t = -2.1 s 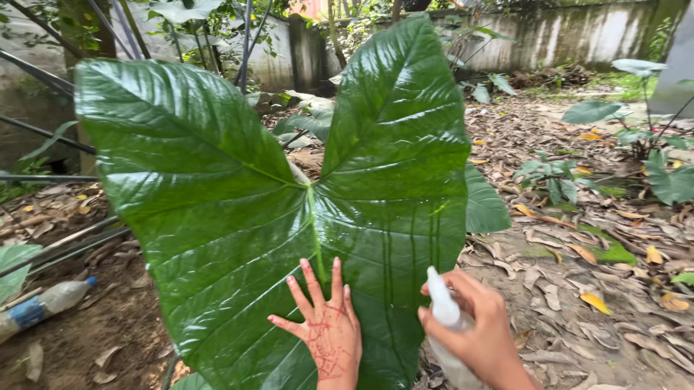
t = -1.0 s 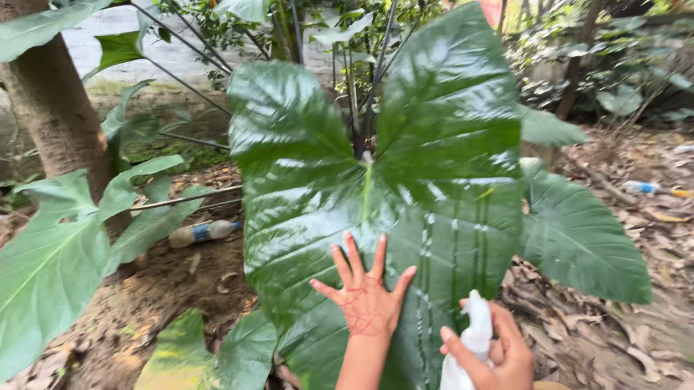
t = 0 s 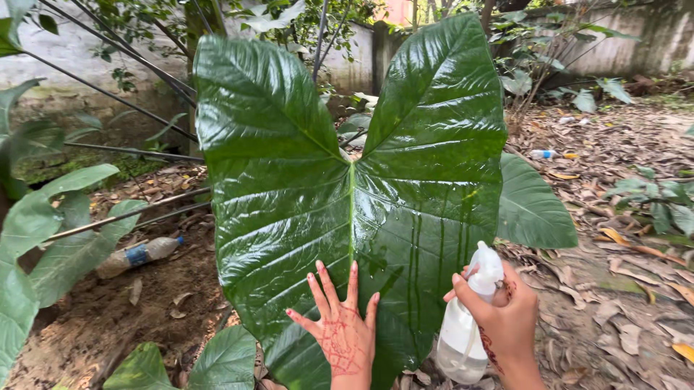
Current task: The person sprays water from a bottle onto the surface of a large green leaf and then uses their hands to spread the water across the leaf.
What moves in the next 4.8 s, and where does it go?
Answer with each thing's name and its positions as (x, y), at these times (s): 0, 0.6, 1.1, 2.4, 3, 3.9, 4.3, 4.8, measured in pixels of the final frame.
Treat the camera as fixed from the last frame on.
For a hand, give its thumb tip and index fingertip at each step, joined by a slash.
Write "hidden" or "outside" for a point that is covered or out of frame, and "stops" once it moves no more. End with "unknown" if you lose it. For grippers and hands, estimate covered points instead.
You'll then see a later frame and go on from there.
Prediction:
translucent white spray bottle: (468, 319) (480, 330) (488, 342) (444, 328) (457, 313) (424, 341) (421, 341) (418, 368)
right hand: (457, 280)/(467, 269) (466, 294)/(478, 285) (474, 308)/(484, 296) (425, 295)/(437, 283) (445, 282)/(460, 265) (403, 319)/(414, 293) (400, 314)/(410, 302) (395, 346)/(407, 328)

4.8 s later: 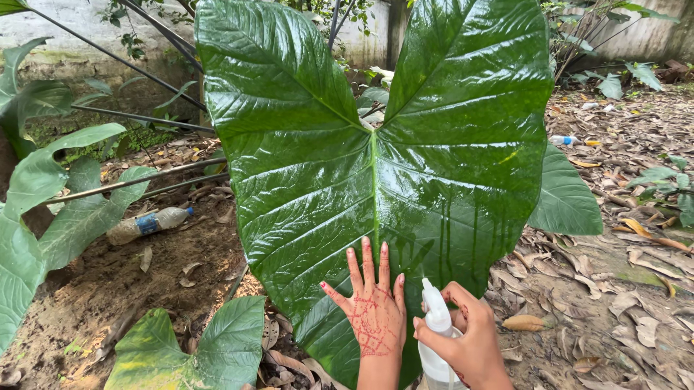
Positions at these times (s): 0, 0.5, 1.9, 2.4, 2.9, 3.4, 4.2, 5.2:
translucent white spray bottle: (439, 346) (445, 348) (469, 327) (488, 324) (504, 329) (489, 337) (488, 332) (471, 343)
left hand: (401, 273)/(383, 241) (404, 271)/(377, 240) (401, 273)/(374, 241) (400, 272)/(376, 240) (401, 272)/(375, 241) (402, 271)/(376, 240) (413, 273)/(390, 240) (407, 271)/(369, 244)
right hand: (416, 323)/(429, 306) (421, 327)/(431, 311) (452, 299)/(465, 292) (472, 295)/(484, 282) (493, 296)/(501, 285) (472, 304)/(480, 294) (474, 301)/(483, 284) (448, 317)/(457, 299)

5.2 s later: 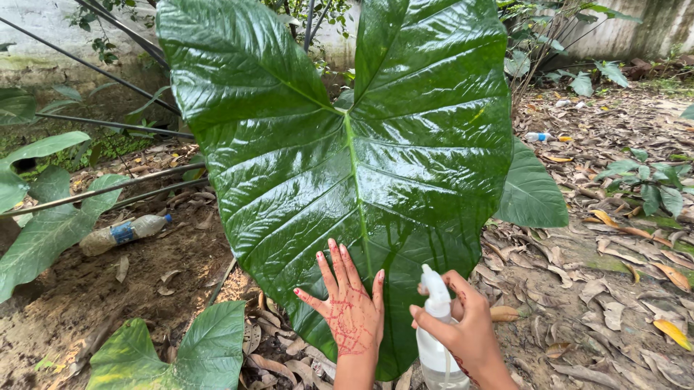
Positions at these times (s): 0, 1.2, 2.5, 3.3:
translucent white spray bottle: (439, 337) (427, 356) (441, 347) (466, 349)
left hand: (378, 271)/(339, 246) (380, 270)/(341, 242) (371, 274)/(366, 241) (369, 272)/(359, 240)
right hand: (417, 313)/(426, 295) (398, 335)/(407, 314) (421, 324)/(429, 310) (450, 326)/(458, 316)

